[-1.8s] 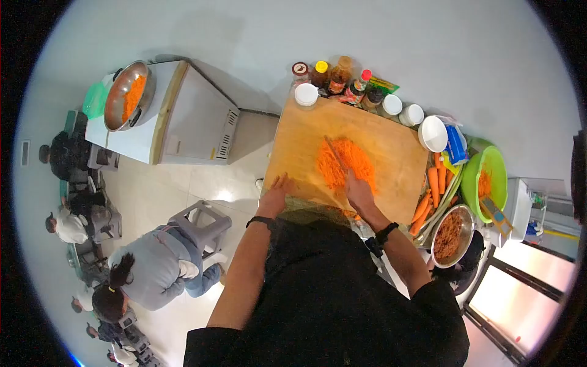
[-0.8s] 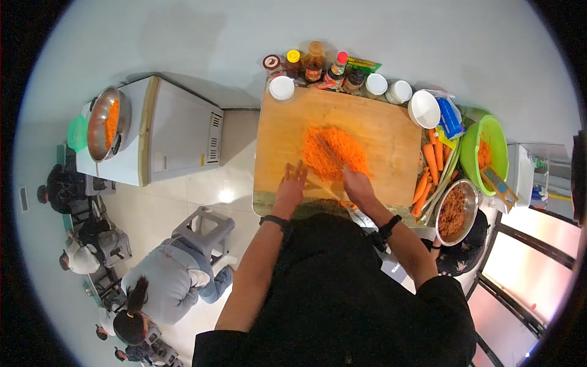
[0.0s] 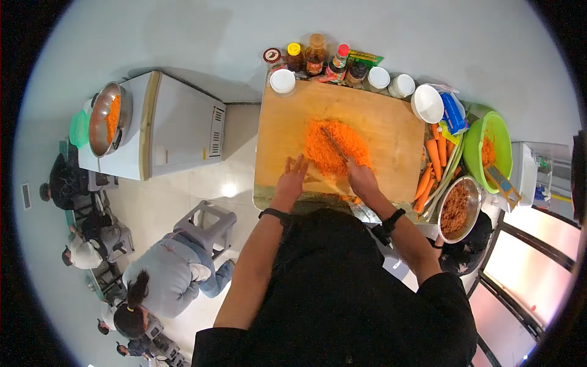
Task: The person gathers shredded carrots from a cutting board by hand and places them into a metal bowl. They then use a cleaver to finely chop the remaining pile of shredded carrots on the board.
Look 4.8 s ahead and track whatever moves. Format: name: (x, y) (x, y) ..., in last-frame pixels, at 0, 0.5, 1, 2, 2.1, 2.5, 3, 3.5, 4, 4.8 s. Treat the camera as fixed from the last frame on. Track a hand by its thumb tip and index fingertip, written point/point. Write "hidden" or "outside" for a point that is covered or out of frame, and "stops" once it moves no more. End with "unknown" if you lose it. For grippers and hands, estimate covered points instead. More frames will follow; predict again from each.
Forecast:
steel cleaver: (335, 145) (339, 144) (341, 142) (348, 138) (349, 139) (353, 138) (356, 139) (361, 137) (365, 135) (370, 136)
right hand: (351, 172)/(352, 156) (353, 171)/(355, 159) (355, 168)/(359, 161) (363, 164)/(365, 155) (363, 163)/(366, 155) (367, 166)/(369, 159) (367, 162)/(370, 155) (372, 159)/(375, 152) (376, 156)/(378, 149) (378, 160)/(381, 154)

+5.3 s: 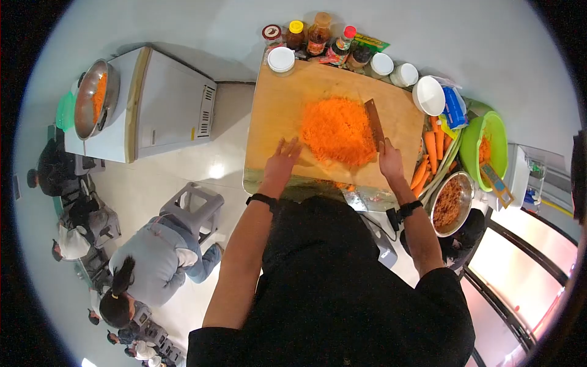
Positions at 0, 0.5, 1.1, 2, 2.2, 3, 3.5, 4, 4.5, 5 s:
steel cleaver: (375, 123) (382, 125) (379, 134) (367, 146) (358, 145) (340, 161) (340, 151) (343, 147) (340, 153) (326, 137)
left hand: (284, 161)/(300, 146) (284, 162)/(299, 147) (284, 162)/(301, 148) (283, 161)/(300, 149) (283, 160)/(301, 148) (269, 168)/(280, 154) (266, 170)/(278, 154) (268, 172)/(272, 163) (268, 173)/(274, 167) (267, 173)/(274, 168)
right hand: (380, 143)/(383, 139) (384, 146)/(387, 144) (381, 155)/(383, 157) (367, 173)/(370, 173) (362, 173)/(366, 170) (363, 177)/(365, 173) (361, 168)/(362, 161) (363, 163)/(364, 159) (363, 167)/(365, 162) (348, 155)/(349, 151)

